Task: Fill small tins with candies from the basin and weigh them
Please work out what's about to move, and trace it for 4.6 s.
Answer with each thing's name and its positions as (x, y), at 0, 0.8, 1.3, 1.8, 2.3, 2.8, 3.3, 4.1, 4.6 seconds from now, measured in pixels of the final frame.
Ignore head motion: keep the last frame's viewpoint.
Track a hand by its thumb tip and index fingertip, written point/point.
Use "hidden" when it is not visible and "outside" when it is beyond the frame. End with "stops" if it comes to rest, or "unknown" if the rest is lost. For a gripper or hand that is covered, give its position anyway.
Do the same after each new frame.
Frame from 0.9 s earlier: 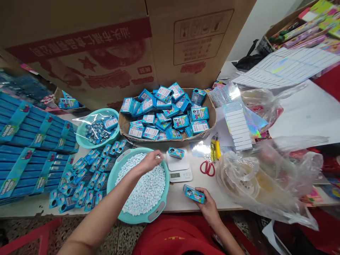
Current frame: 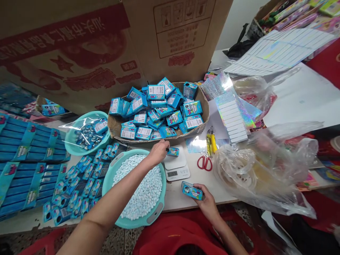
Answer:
left hand: (163, 151)/(169, 149) (142, 174)/(143, 175) (140, 180)/(142, 178) (143, 174)/(144, 175) (163, 152)/(164, 153) (148, 158)/(149, 158) (154, 154)/(156, 155) (147, 167)/(148, 170) (160, 146)/(162, 145)

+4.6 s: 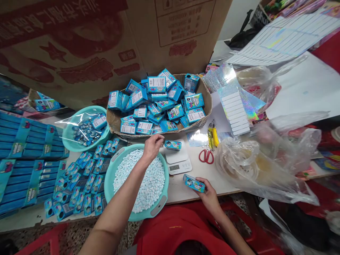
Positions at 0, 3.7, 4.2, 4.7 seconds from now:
small blue candy tin: (173, 145) (25, 204) (44, 195) (44, 195)
small blue candy tin: (194, 183) hidden (177, 151) (175, 149)
left hand: (162, 140)/(164, 139) (45, 200)/(48, 198) unknown

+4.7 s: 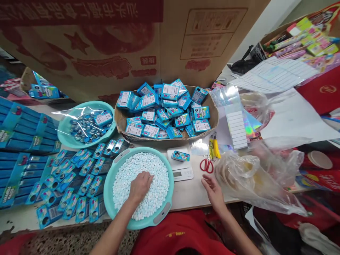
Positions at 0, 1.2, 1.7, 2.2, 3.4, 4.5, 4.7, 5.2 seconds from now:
small blue candy tin: (181, 156) (182, 157) (71, 165) (40, 171) hidden hidden hidden hidden
small blue candy tin: hidden hidden hidden (174, 128) (164, 181) (148, 187) (147, 188) (144, 189)
left hand: (151, 175)/(150, 179) (176, 163)/(180, 154) (71, 169)/(55, 161) (45, 171)/(41, 167) (135, 170)/(138, 173) (129, 170)/(133, 173) (129, 170)/(131, 172) (125, 172)/(130, 173)
right hand: (203, 179)/(203, 175) (204, 162)/(204, 157) unknown

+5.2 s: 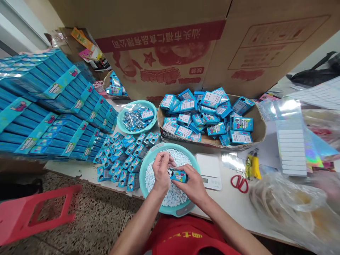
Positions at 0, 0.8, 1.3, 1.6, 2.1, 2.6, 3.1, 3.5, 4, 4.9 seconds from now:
small blue candy tin: (177, 175) (188, 174) (188, 176) (182, 177) (182, 175) (179, 174) (178, 171) (182, 171) (213, 159) hidden
left hand: (168, 154)/(171, 156) (177, 167)/(174, 167) (167, 157)/(168, 160) (169, 156)/(168, 159) (169, 153)/(168, 155) (167, 152)/(171, 160) (166, 150)/(170, 160) (172, 151)/(175, 161) (177, 151)/(179, 149) (215, 161)/(220, 151)
right hand: (174, 177)/(175, 170) (184, 177)/(187, 169) (185, 178)/(187, 171) (177, 178)/(179, 171) (178, 177)/(179, 170) (176, 177)/(177, 170) (176, 175)/(176, 168) (178, 175)/(179, 168) (213, 161)/(216, 157) (212, 163)/(214, 152)

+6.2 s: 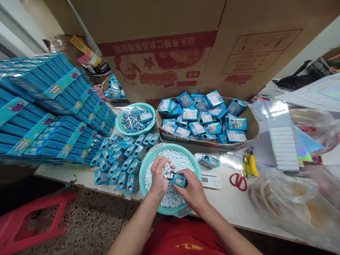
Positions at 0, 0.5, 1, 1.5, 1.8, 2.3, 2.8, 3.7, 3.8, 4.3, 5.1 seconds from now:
small blue candy tin: (178, 180) (180, 176) (179, 176) (180, 178) (186, 182) (193, 176) (181, 178) (182, 176) (182, 175) (176, 175) (191, 186)
left hand: (167, 158)/(168, 161) (168, 153)/(169, 159) (167, 154)/(170, 162) (172, 154)/(174, 158) (162, 152)/(165, 155) (177, 166)/(174, 169) (169, 153)/(169, 158) (170, 150)/(172, 156) (172, 150)/(172, 157) (173, 152)/(171, 157) (168, 158)/(168, 160)
right hand: (175, 182)/(175, 175) (176, 179)/(176, 171) (176, 179)/(177, 172) (179, 178)/(179, 171) (183, 184)/(186, 174) (190, 179)/(193, 170) (180, 178)/(180, 171) (180, 177)/(181, 170) (180, 177)/(180, 170) (176, 177)/(177, 171) (195, 190)/(199, 180)

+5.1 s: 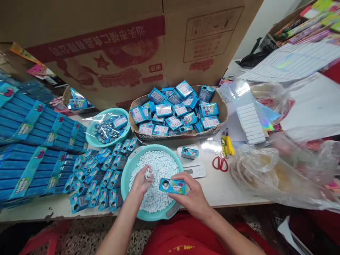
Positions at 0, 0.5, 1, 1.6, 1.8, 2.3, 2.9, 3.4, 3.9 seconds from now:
small blue candy tin: (190, 153) (190, 153) (190, 153) (190, 153) (188, 152) (171, 163) (176, 162) (191, 152) (192, 151)
small blue candy tin: (173, 186) (211, 190) stops
left hand: (148, 163)/(147, 165) (155, 165)/(156, 162) (163, 166)/(163, 165) (166, 158)/(166, 158) (164, 152)/(165, 154) (153, 153)/(156, 153) (160, 151)/(165, 152) (163, 160)/(161, 157) (159, 159)/(159, 157)
right hand: (170, 193)/(173, 182) (210, 192)/(213, 186) (220, 191)/(221, 181) (198, 160)/(202, 150) (189, 154)/(192, 149) (171, 165)/(171, 159) (178, 165)/(177, 159) (194, 155)/(197, 149) (214, 162)/(216, 156)

